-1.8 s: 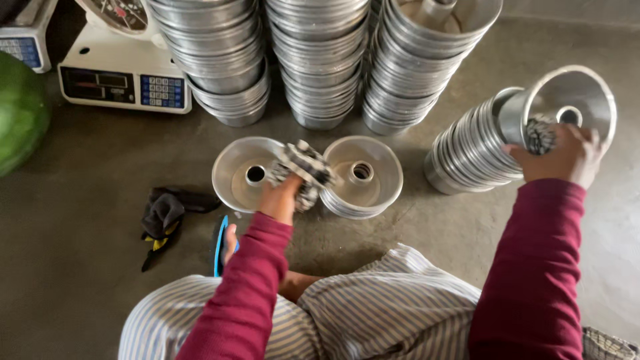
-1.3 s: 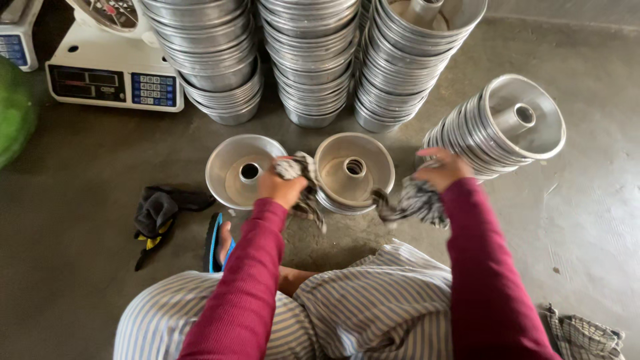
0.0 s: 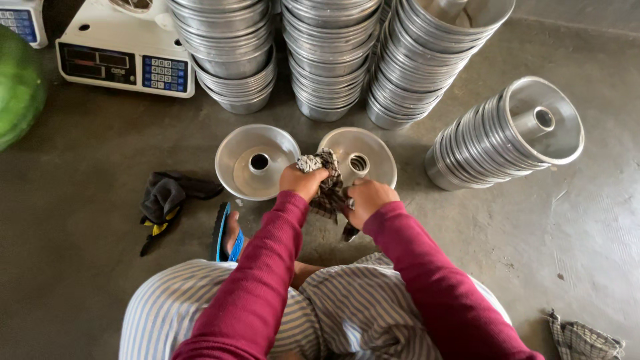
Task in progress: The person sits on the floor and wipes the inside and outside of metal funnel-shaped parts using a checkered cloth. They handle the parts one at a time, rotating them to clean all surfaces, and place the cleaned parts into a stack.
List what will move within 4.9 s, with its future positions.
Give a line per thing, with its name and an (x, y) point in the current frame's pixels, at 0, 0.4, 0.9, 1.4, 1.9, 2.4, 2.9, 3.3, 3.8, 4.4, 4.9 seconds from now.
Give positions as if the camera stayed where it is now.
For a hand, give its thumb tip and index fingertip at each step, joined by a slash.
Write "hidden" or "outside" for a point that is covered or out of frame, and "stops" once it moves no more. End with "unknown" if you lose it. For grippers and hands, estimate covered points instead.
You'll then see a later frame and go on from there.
beige checkered cloth: (323, 180) (313, 178) (317, 188) (315, 188) (315, 191) (310, 182) (311, 192) (309, 196) (301, 200) (305, 209) (295, 195)
black-and-white checkered cloth: (349, 212) (367, 187) (358, 199) (352, 207) (353, 210) (363, 232) (384, 211) (390, 209) (411, 213) (393, 222) (392, 229)
left hand: (323, 171)/(314, 170) (330, 186)/(306, 160) (331, 185)/(314, 176) (328, 191)/(312, 175) (323, 182)/(308, 170) (319, 177)/(313, 165) (318, 177)/(306, 169) (318, 172)/(307, 166) (310, 168)/(307, 166) (314, 193)/(309, 182) (296, 173)/(286, 166)
right hand: (346, 207)/(350, 195) (360, 183)/(366, 181) (355, 191)/(359, 188) (353, 202)/(352, 194) (351, 203)/(353, 196) (371, 190)/(369, 188) (389, 178)/(395, 169) (391, 176)/(400, 163) (406, 184)/(417, 175) (389, 198)/(402, 194) (391, 198)/(402, 191)

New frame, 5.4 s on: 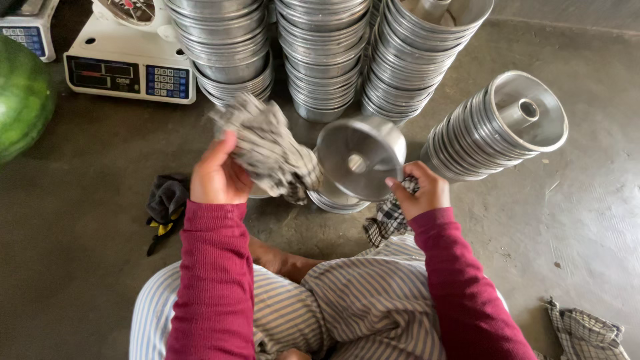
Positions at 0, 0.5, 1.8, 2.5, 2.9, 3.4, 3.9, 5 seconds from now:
aluminum tube cake pan: (360, 158) (382, 136) (337, 155) (327, 180) (357, 174) (359, 183) (351, 186) (358, 179)
beige checkered cloth: (266, 147) (288, 162) (282, 162) (284, 160) (325, 174) (328, 187) (317, 178) (325, 184)
black-and-white checkered cloth: (391, 216) (390, 215) (354, 247) (337, 178) (390, 138) (396, 148) (385, 154) (365, 231)
left hand: (226, 132)/(245, 119) (281, 151)/(273, 145) (283, 170)/(291, 154) (290, 161)/(301, 162) (337, 184)/(336, 163) (342, 203)/(328, 162) (345, 202)/(338, 176) (344, 201)/(340, 177)
right hand: (389, 180)/(401, 173) (419, 166)/(419, 161) (354, 198)/(346, 202) (324, 211)/(319, 192) (342, 204)/(345, 170) (343, 188)/(340, 167) (366, 179)/(361, 165) (358, 187)/(356, 161)

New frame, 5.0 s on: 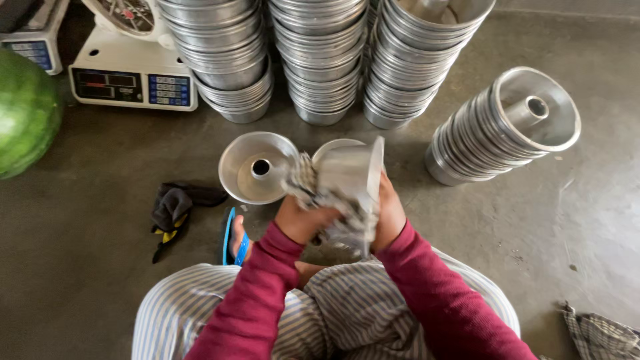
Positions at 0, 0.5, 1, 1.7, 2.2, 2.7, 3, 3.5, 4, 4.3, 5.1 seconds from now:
aluminum tube cake pan: (352, 185) (348, 185) (350, 186) (371, 193) (362, 196) (318, 183) (319, 188) (338, 173) (510, 86) (558, 96) (529, 108)
aluminum tube cake pan: (340, 160) (340, 160) (340, 160) (340, 160) (340, 160) (340, 160) (340, 160) (340, 160) (340, 160) (340, 160) (334, 178)
beige checkered cloth: (318, 192) (308, 188) (312, 199) (335, 205) (318, 194) (273, 188) (271, 186) (301, 194) (314, 199) (313, 198) (296, 187)
black-and-white checkered cloth: (360, 238) (350, 238) (364, 239) (411, 164) (396, 177) (379, 180) (346, 143) (369, 167) (464, 142) (535, 104) (391, 213)
left hand: (337, 209)/(334, 184) (332, 200)/(328, 177) (327, 214)/(319, 182) (354, 224)/(347, 199) (353, 221)/(349, 190) (300, 198)/(301, 182) (275, 183)/(297, 172) (306, 194)/(298, 171) (290, 176)/(305, 170) (292, 173)/(299, 167) (307, 189)/(293, 167)
right hand: (353, 193)/(349, 167) (347, 193)/(344, 169) (359, 172)/(343, 161) (351, 195)/(349, 172) (357, 194)/(351, 177) (403, 175)/(401, 163) (349, 199)/(343, 166) (354, 218)/(359, 187) (503, 135)/(492, 108) (516, 110)/(537, 101) (375, 188)/(386, 176)

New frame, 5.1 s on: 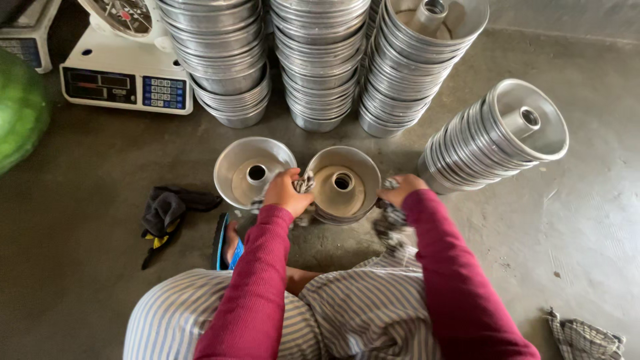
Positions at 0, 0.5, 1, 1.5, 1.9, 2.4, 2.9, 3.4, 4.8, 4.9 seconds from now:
aluminum tube cake pan: (343, 182) (342, 177) (340, 167) (341, 180) (365, 166) (375, 148) (340, 162) (336, 179) (373, 206) (369, 200)
beige checkered cloth: (300, 190) (305, 194) (294, 200) (297, 210) (294, 198) (282, 180) (292, 192) (294, 189) (333, 198) (328, 195)
black-and-white checkered cloth: (392, 218) (378, 211) (385, 203) (382, 214) (381, 220) (385, 216) (366, 243) (376, 159) hidden hidden
left hand: (311, 191)/(297, 169) (310, 181)/(299, 168) (304, 186)/(289, 168) (305, 207)/(297, 186) (292, 176)/(289, 166) (252, 167)/(260, 156) (292, 174)/(297, 165) (303, 176)/(306, 177) (356, 222)/(350, 188) (345, 204)/(337, 176)
right hand: (377, 193)/(388, 181) (377, 186)/(381, 180) (381, 186)/(394, 178) (380, 203)/(393, 194) (397, 185)/(409, 186) (406, 179)/(408, 175) (371, 199)/(363, 193) (410, 169)/(395, 150) (351, 198)/(346, 170) (347, 202)/(346, 172)

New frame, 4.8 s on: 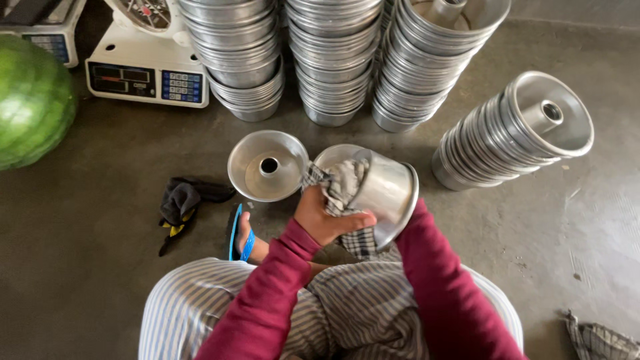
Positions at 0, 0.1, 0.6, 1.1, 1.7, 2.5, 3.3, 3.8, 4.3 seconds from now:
aluminum tube cake pan: (380, 198) (376, 192) (383, 199) (379, 202) (380, 202) (377, 203) (357, 193) (358, 200) (332, 171)
beige checkered cloth: (342, 192) (337, 188) (348, 189) (344, 197) (339, 194) (341, 198) (334, 239) (339, 248) (310, 224)
left hand: (364, 216)/(359, 182) (354, 197)/(347, 170) (358, 205)/(358, 179) (362, 221)/(358, 189) (364, 218)/(362, 195) (369, 220)/(360, 193) (355, 190)/(354, 191) (356, 198)/(361, 188) (297, 169)/(313, 153)
right hand: (360, 192)/(356, 164) (357, 196)/(356, 166) (365, 181)/(367, 156) (363, 180)/(362, 158) (361, 189)/(362, 168) (360, 186)/(358, 171) (353, 194)/(355, 179) (360, 186)/(360, 175) (405, 181)/(397, 155)

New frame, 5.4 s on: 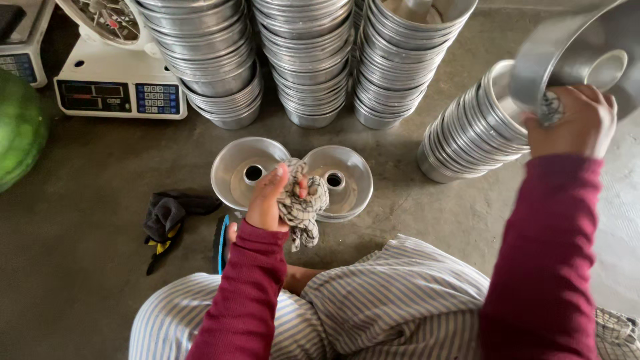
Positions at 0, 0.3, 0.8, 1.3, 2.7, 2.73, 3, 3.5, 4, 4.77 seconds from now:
aluminum tube cake pan: (580, 62) (548, 91) (539, 98) stops
aluminum tube cake pan: (335, 181) (335, 181) (335, 181) (324, 179) (348, 168) (350, 164) (374, 147) (346, 157) (289, 184) (314, 185)
beige checkered cloth: (302, 201) (299, 207) (286, 199) (296, 194) (241, 205) (235, 206) (290, 201) (253, 187) (271, 181) (290, 198)
black-and-white checkered cloth: (551, 108) (569, 116) (382, 204) (380, 207) (391, 200) (393, 199) (398, 207) (384, 216) (380, 232) (369, 247)
left hand: (281, 169)/(297, 181) (293, 168)/(296, 171) (282, 195)/(263, 176) (305, 186)/(293, 185) (232, 162)/(234, 157) (228, 161)/(228, 157) (255, 182)/(271, 179) (275, 215)/(249, 219) (284, 198)/(275, 179) (302, 210)/(296, 185)
right hand: (517, 112)/(540, 99) (500, 122)/(522, 107) (369, 184)/(381, 169) (371, 185)/(378, 179) (393, 175)/(408, 174) (394, 174)/(409, 172) (402, 170)/(406, 163) (385, 181)/(382, 173) (376, 191)/(369, 185) (362, 204)/(356, 207)

